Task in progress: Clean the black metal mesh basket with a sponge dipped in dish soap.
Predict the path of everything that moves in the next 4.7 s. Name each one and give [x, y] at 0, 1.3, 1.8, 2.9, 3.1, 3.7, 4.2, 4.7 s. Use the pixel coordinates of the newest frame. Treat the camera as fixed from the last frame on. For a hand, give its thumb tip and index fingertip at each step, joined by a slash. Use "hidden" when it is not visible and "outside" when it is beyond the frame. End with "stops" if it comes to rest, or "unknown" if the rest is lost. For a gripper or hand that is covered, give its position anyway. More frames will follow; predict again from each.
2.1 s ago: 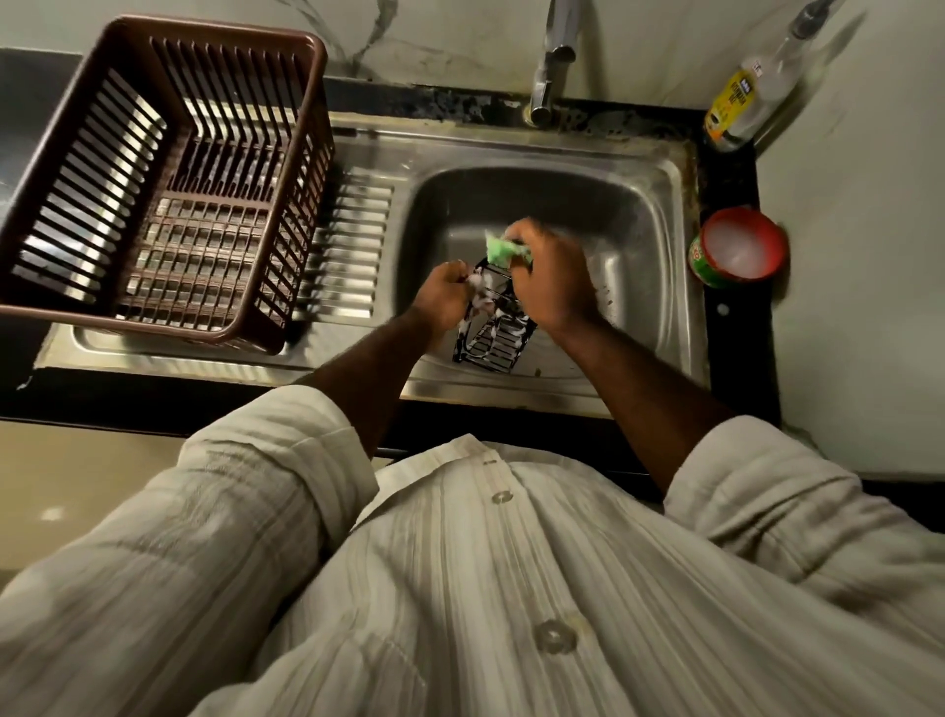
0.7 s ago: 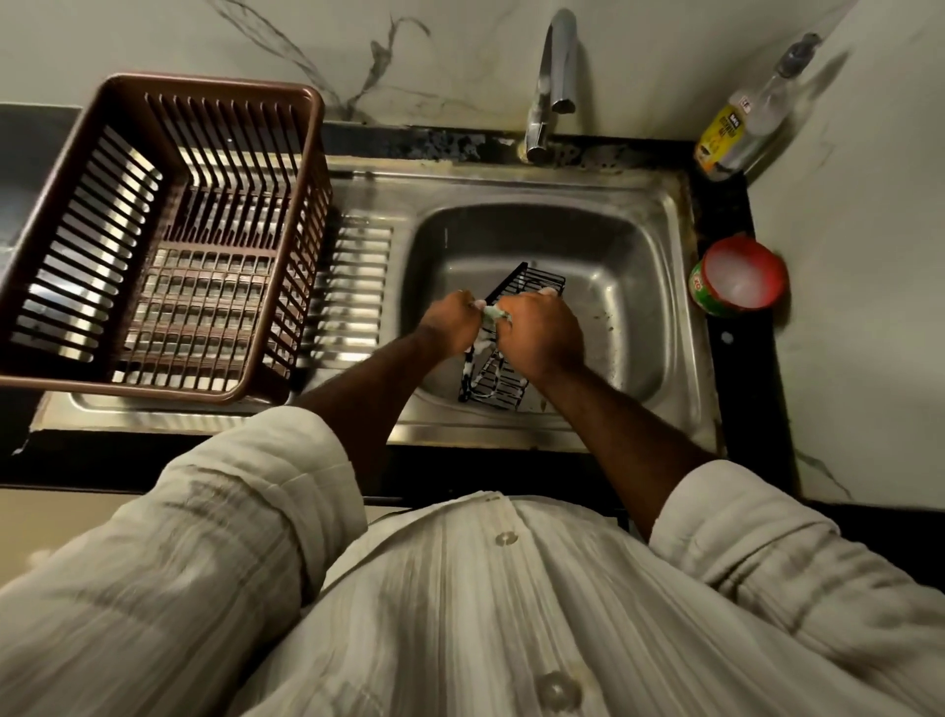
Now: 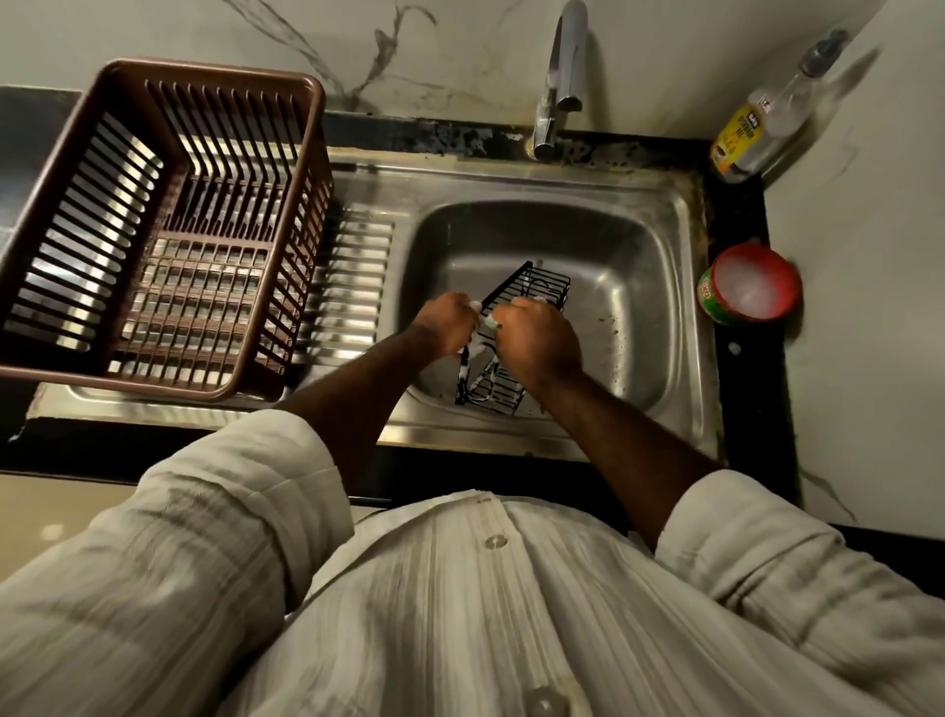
green soapy sponge: [490, 319] [492, 300] [507, 312] [537, 321] [550, 294] [526, 312] [499, 302] [504, 310]
right hand: [508, 325]/[499, 328] [512, 309]/[499, 298] [525, 317]/[507, 302] [544, 322]/[536, 317] [553, 290]/[546, 276] [546, 325]/[529, 308] [526, 325]/[498, 301] [527, 318]/[503, 295]

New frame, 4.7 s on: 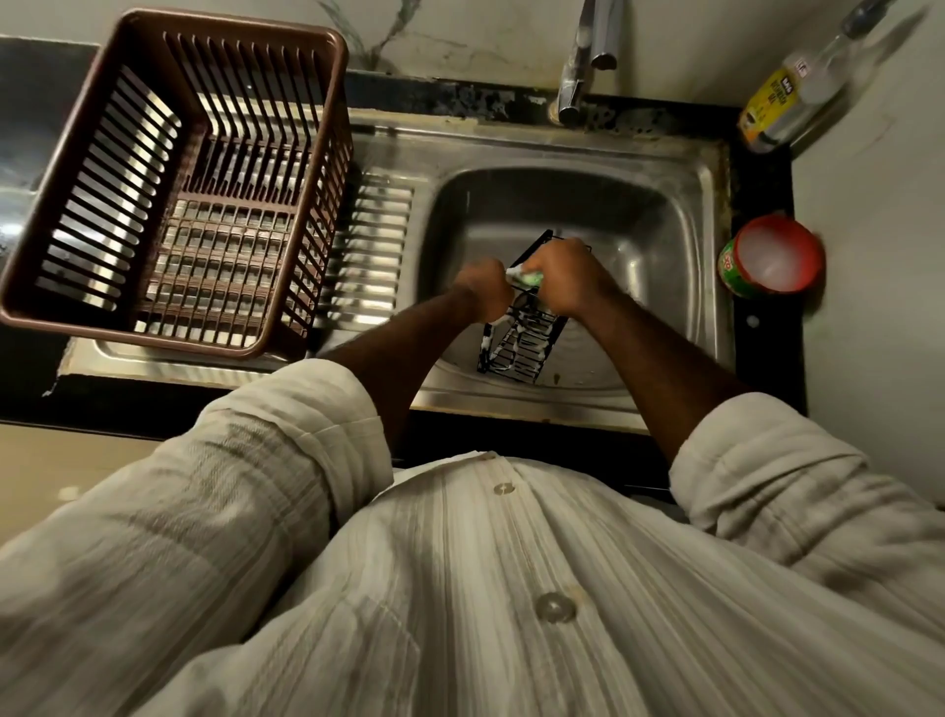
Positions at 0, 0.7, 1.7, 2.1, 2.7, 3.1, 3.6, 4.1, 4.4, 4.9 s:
green soapy sponge: [524, 278] [547, 246] [524, 266] [561, 284] [534, 252] [558, 273] [539, 271] [535, 268] [561, 278] [542, 253]
right hand: [548, 286]/[524, 263] [568, 256]/[551, 236] [545, 278]/[521, 259] [586, 293]/[561, 277] [559, 261]/[534, 238] [569, 279]/[557, 268] [560, 281]/[531, 259] [557, 278]/[526, 259] [581, 285]/[555, 267] [561, 259]/[536, 242]

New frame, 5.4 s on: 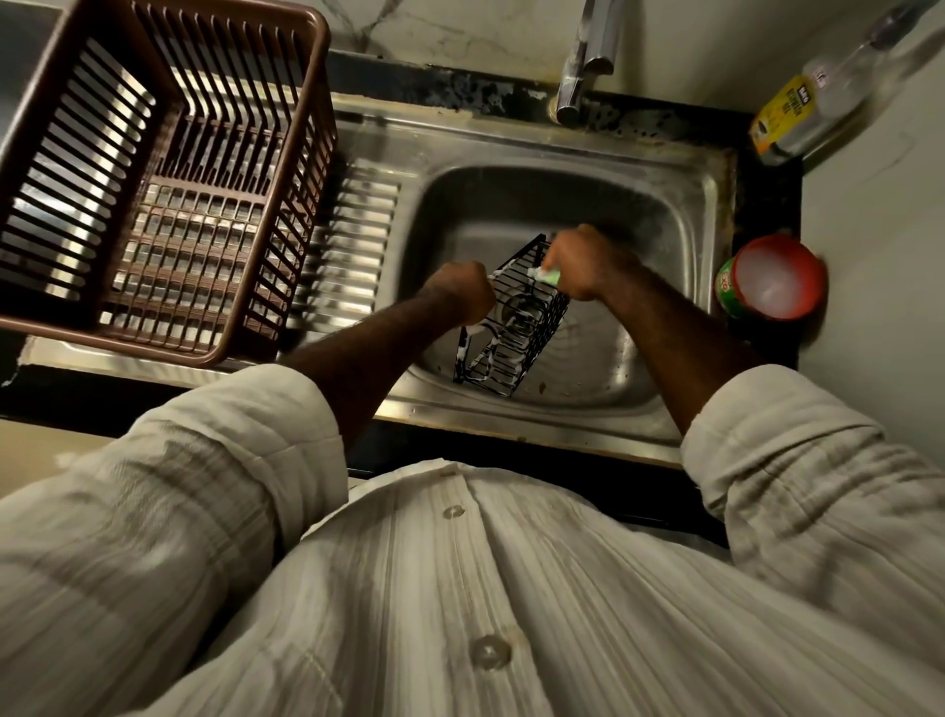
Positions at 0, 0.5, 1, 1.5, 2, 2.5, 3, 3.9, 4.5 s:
green soapy sponge: [545, 275] [542, 277] [527, 273] [559, 283] [541, 277] [540, 256] [562, 276] [534, 265] [562, 255]
right hand: [559, 279]/[543, 263] [550, 285]/[539, 268] [549, 284]/[526, 267] [572, 292]/[554, 272] [560, 294]/[536, 272] [563, 264]/[535, 242] [569, 281]/[561, 265] [548, 273]/[525, 255] [583, 258]/[563, 238]

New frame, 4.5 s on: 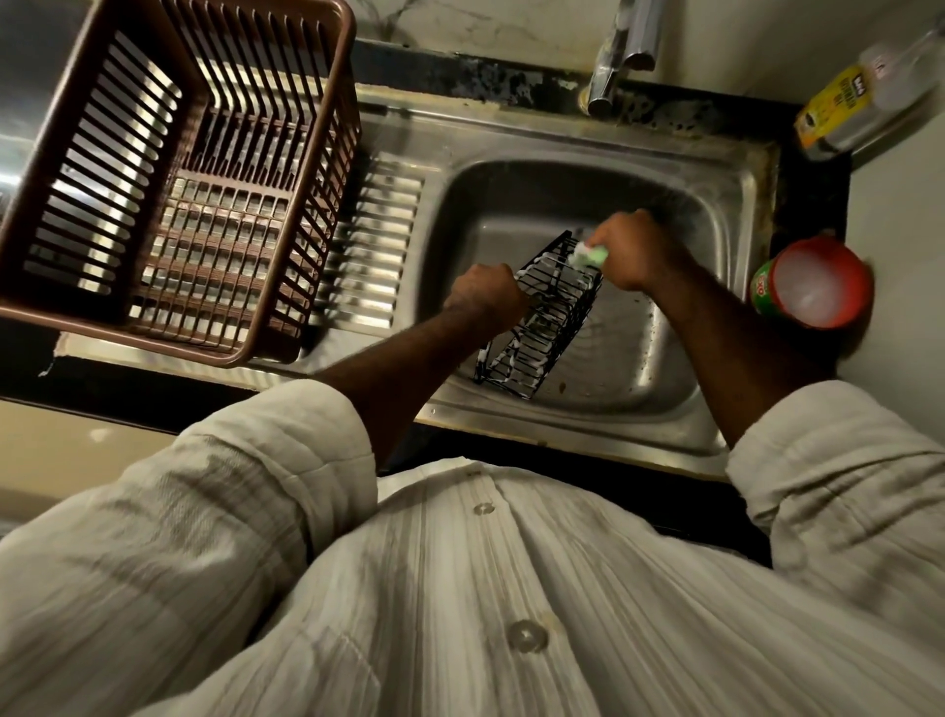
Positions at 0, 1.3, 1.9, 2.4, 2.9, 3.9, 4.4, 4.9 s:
green soapy sponge: [589, 256] [561, 237] [620, 255] [627, 248] [590, 268] [583, 241] [590, 247] [589, 246]
left hand: [515, 289]/[500, 290] [504, 288]/[500, 294] [535, 267]/[532, 286] [526, 263]/[508, 294] [529, 299]/[512, 318] [514, 319]/[532, 273] [496, 320]/[536, 283] [504, 318]/[537, 281]
right hand: [611, 260]/[590, 238] [571, 254]/[564, 238] [614, 270]/[625, 238] [621, 253]/[636, 230] [604, 294]/[601, 256] [601, 269]/[589, 238] [601, 276]/[587, 254] [601, 265]/[589, 258]

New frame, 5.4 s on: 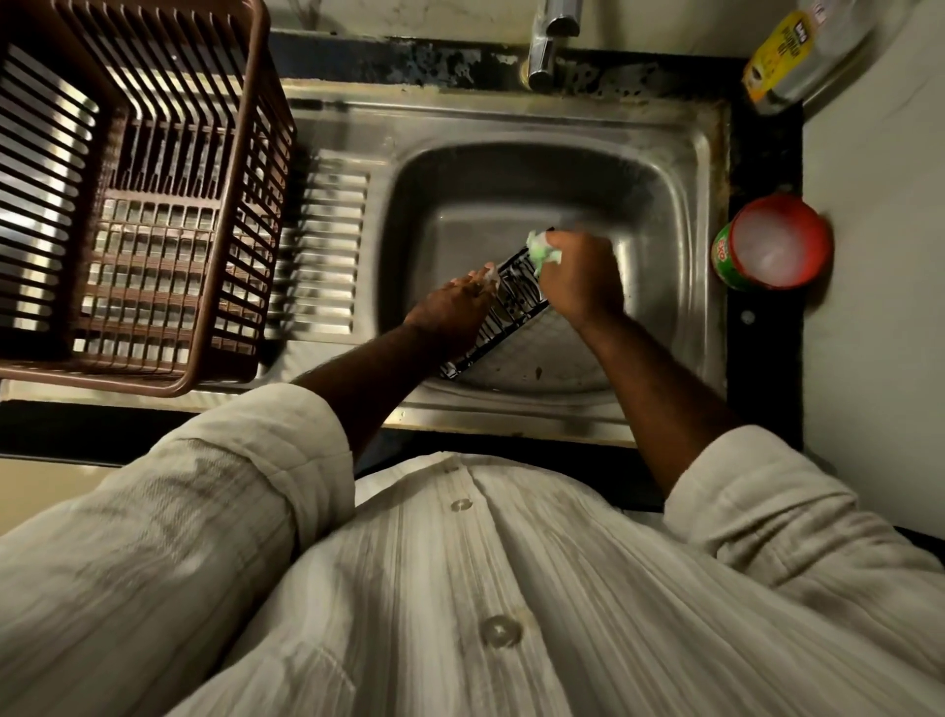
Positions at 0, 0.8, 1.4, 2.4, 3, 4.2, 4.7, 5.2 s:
green soapy sponge: [542, 251] [512, 276] [514, 277] [517, 263] [541, 286] [554, 243] [546, 268] [550, 257]
left hand: [464, 310]/[496, 267] [473, 312]/[496, 268] [477, 309]/[491, 267] [477, 317]/[492, 269] [478, 323]/[492, 267] [486, 342]/[495, 269] stops
right hand: [556, 263]/[547, 237] [523, 292]/[516, 284] [525, 288]/[524, 276] [533, 284]/[526, 272] [542, 306]/[551, 297] [561, 251]/[564, 249] [560, 278]/[565, 279] [559, 266]/[560, 265]

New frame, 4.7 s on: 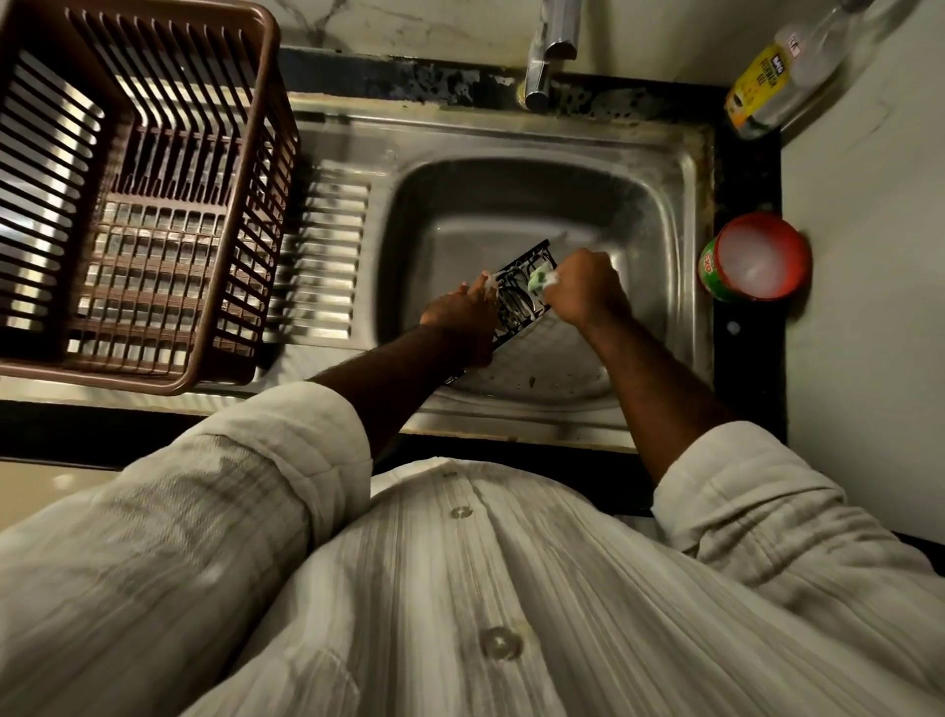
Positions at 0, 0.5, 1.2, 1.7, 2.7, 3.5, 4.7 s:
green soapy sponge: [542, 278] [545, 268] [545, 264] [543, 247] [546, 247] [532, 258] [586, 234]
left hand: [482, 347]/[491, 280] [478, 347]/[491, 276] [481, 350]/[489, 282] [498, 297]/[486, 273] [498, 239]/[493, 265] [492, 274]/[502, 266] [474, 244]/[474, 259]
right hand: [555, 287]/[560, 289] [553, 276]/[555, 276] [553, 279]/[541, 274] [557, 258]/[542, 257] [560, 269]/[542, 247] [531, 263]/[534, 268] [569, 243]/[593, 218]

